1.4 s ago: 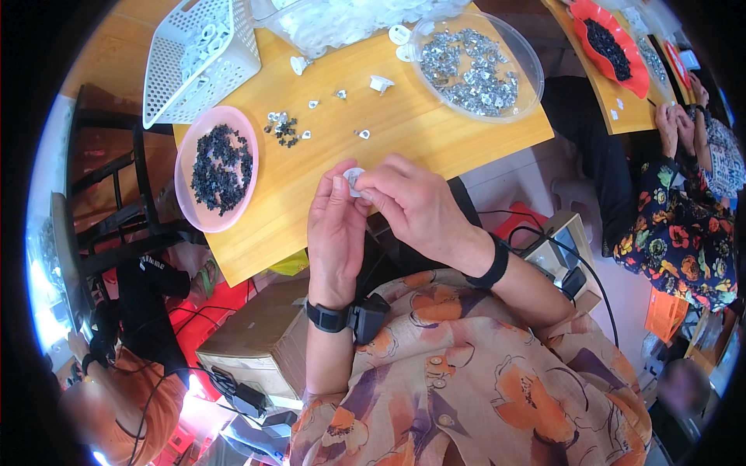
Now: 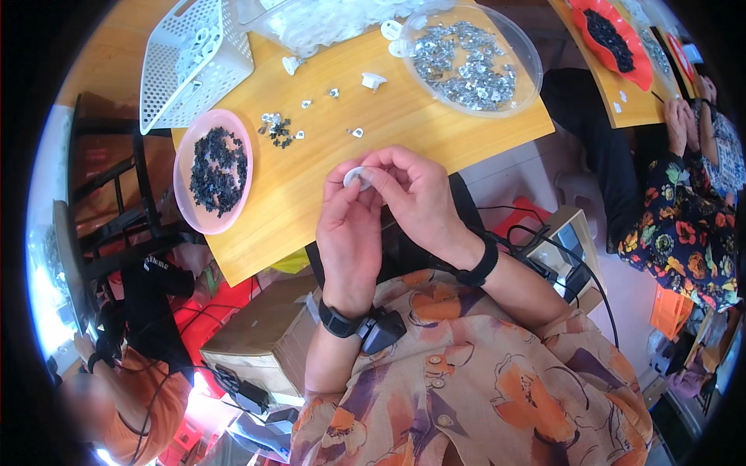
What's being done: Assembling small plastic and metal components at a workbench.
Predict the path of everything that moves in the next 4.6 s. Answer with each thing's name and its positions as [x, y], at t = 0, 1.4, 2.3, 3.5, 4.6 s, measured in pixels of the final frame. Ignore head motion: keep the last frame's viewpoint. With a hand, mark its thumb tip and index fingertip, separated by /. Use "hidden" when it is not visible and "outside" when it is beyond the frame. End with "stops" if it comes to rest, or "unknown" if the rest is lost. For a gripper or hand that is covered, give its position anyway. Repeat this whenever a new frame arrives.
white round plastic housing: [357, 178] [357, 191] [333, 185] [305, 193] [290, 194]
left hand: [348, 184]/[353, 162] [346, 198]/[356, 170] [338, 186]/[346, 172] [291, 202]/[297, 174] [275, 204]/[276, 178]
right hand: [369, 170]/[368, 167] [372, 190]/[370, 185] [351, 187]/[350, 182] [309, 176]/[302, 156] [333, 151]/[334, 144]

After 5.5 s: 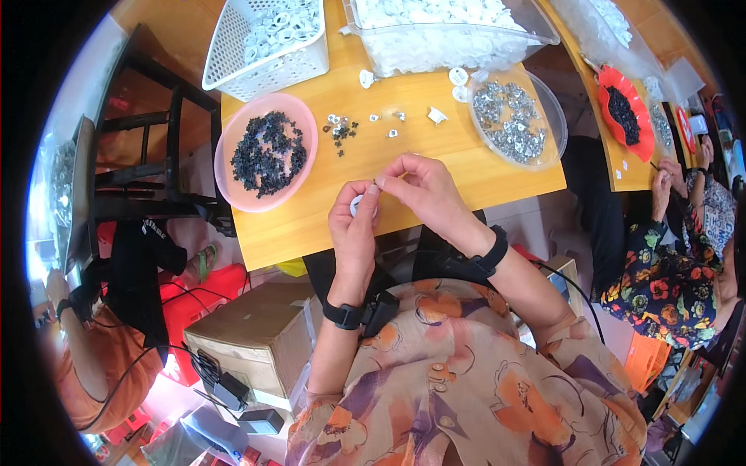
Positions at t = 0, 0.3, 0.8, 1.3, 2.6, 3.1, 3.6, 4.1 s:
white round plastic housing: [358, 206] [368, 210] [361, 204] [357, 206] [360, 205] [365, 207] [370, 212] [375, 205]
small black cross-shaped piece: [375, 182] [380, 184] [389, 162] [389, 162] [381, 179] [385, 186] [395, 198] [396, 195]
left hand: [373, 187]/[377, 189] [377, 189]/[382, 190] [375, 184]/[380, 182] [367, 183]/[371, 180] [373, 180]/[376, 185] [375, 185]/[381, 190] [386, 196]/[389, 197] [367, 186]/[385, 181]
right hand: [383, 180]/[385, 183] [389, 189]/[389, 188] [423, 168]/[426, 167] [394, 171]/[393, 154] [385, 173]/[385, 181] [397, 181]/[397, 179] [404, 195]/[405, 188] [399, 198]/[401, 196]

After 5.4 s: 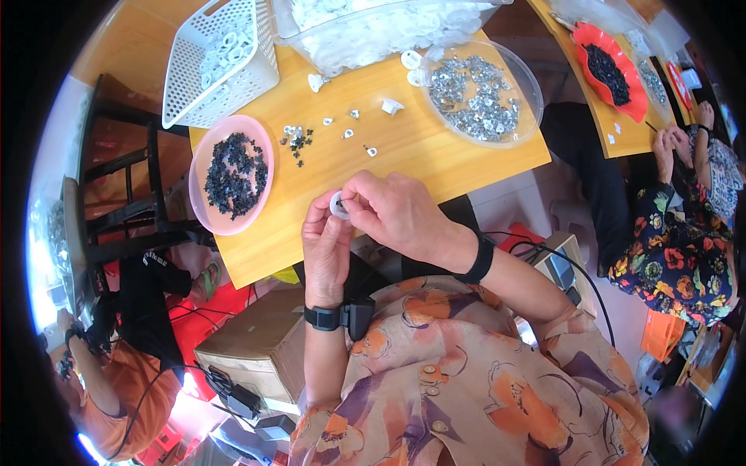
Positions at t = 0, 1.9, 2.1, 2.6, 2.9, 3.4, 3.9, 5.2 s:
white round plastic housing: [340, 205] [346, 197] [346, 196] [344, 201] [344, 197] [344, 192] [349, 191] hidden
left hand: [329, 219]/[333, 190] [348, 208]/[341, 189] [348, 208]/[343, 190] [345, 213]/[344, 194] [334, 205]/[337, 186] [335, 199]/[341, 180] [341, 202]/[341, 180] [356, 186]/[367, 173]
right hand: [348, 204]/[358, 195] [352, 203]/[362, 196] [352, 201]/[362, 193] [350, 205]/[353, 207] [373, 187]/[372, 187] [347, 188]/[352, 185] [347, 185]/[348, 186] [382, 179]/[384, 175]

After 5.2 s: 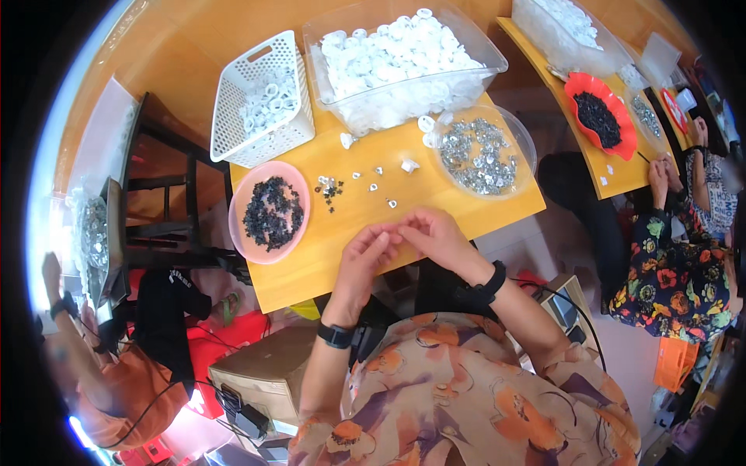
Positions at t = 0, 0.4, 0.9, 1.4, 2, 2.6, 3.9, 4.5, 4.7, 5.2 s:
white round plastic housing: [409, 165] [410, 165] [383, 230] [361, 236] [363, 237] [366, 238] [367, 234] [375, 236] [384, 240] [407, 241]
small silver metal clip: [393, 204] [393, 204] [393, 204] [393, 204] [393, 204] [393, 204] [393, 204] [385, 217] [380, 234] [406, 227]
left hand: [381, 231]/[390, 221] [377, 242]/[382, 230] [370, 238]/[378, 223] [355, 237]/[366, 220] [355, 239]/[367, 222] [374, 245]/[359, 220] [360, 240]/[357, 217] [364, 234]/[373, 221] [370, 233]/[380, 226] [395, 232]/[401, 230]
right hand: [403, 226]/[404, 223] [417, 181]/[411, 171] [384, 236]/[379, 229] [385, 239]/[376, 226] [372, 252]/[369, 231] [377, 244]/[380, 239] [408, 207]/[409, 202] [388, 211]/[387, 210] [380, 228]/[380, 230] [412, 219]/[411, 220]

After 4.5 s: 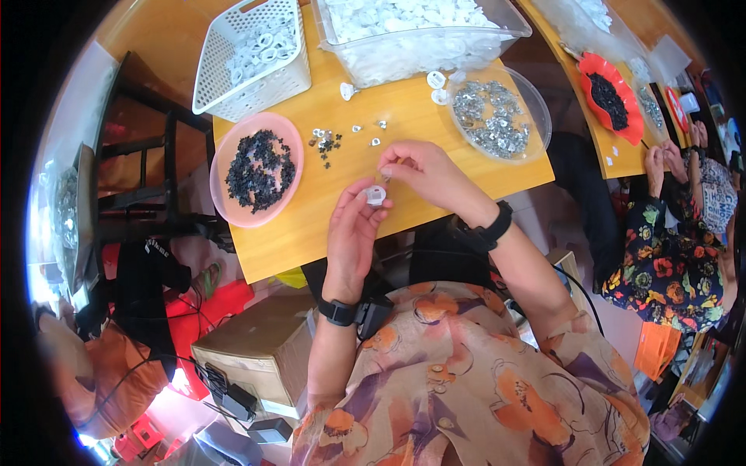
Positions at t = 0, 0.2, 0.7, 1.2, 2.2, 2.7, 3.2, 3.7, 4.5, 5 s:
white round plastic housing: [374, 196] [383, 201] [408, 204] [399, 200] [374, 200] [374, 203] [369, 206] [371, 208] [361, 208] [360, 207]
small silver metal clip: [385, 176] [381, 193] [418, 181] [404, 187] [378, 200] [377, 202] [375, 205] [373, 207] [366, 209] [364, 210]
left hand: [361, 194]/[370, 180] [367, 193]/[378, 185] [396, 192]/[403, 190] [393, 190]/[397, 190] [370, 209]/[370, 183] [367, 210]/[367, 194] [363, 212]/[363, 200] [362, 213]/[364, 199] [355, 210]/[358, 192] [351, 210]/[356, 188]
right hand: [389, 169]/[387, 168] [381, 187]/[380, 189] [418, 178]/[416, 179] [412, 177]/[411, 175] [395, 202]/[398, 198] [396, 208]/[394, 202] [385, 219]/[384, 212] [388, 210]/[390, 201] [373, 206]/[373, 204] [372, 206]/[375, 203]

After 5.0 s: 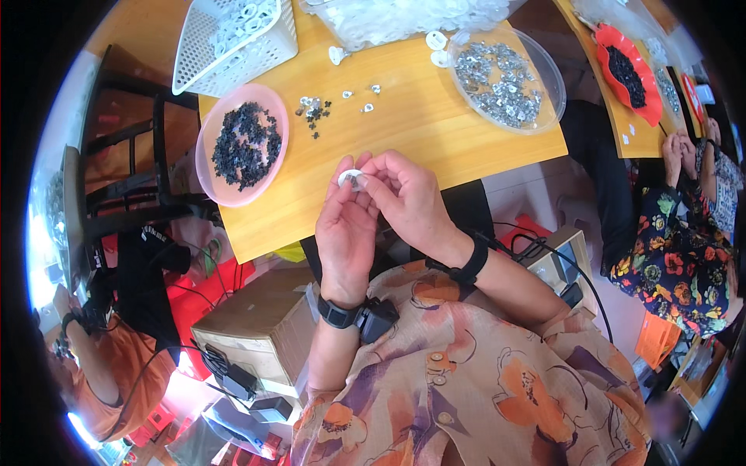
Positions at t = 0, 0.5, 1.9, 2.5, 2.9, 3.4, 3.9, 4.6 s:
white round plastic housing: [351, 179] [348, 184] [360, 176] [335, 177] [336, 176] [336, 180] [334, 195] [335, 200]
small silver metal clip: [354, 183] [351, 187] hidden [337, 176] [337, 177] [337, 181] hidden hidden
small black cross-shaped piece: hidden hidden hidden hidden hidden [359, 139] [360, 141] [353, 169]
left hand: [341, 183]/[348, 158] [340, 188]/[349, 165] [355, 188]/[353, 163] [318, 185]/[327, 157] [319, 186]/[330, 158] [315, 188]/[329, 161] [317, 187]/[332, 172] [350, 175]/[355, 176]
right hand: [364, 179]/[368, 175] [360, 185]/[365, 181] [358, 174]/[366, 169] [349, 101]/[338, 93] [366, 119]/[358, 119] [375, 145]/[370, 134] [367, 142]/[368, 137] [362, 169]/[366, 167]

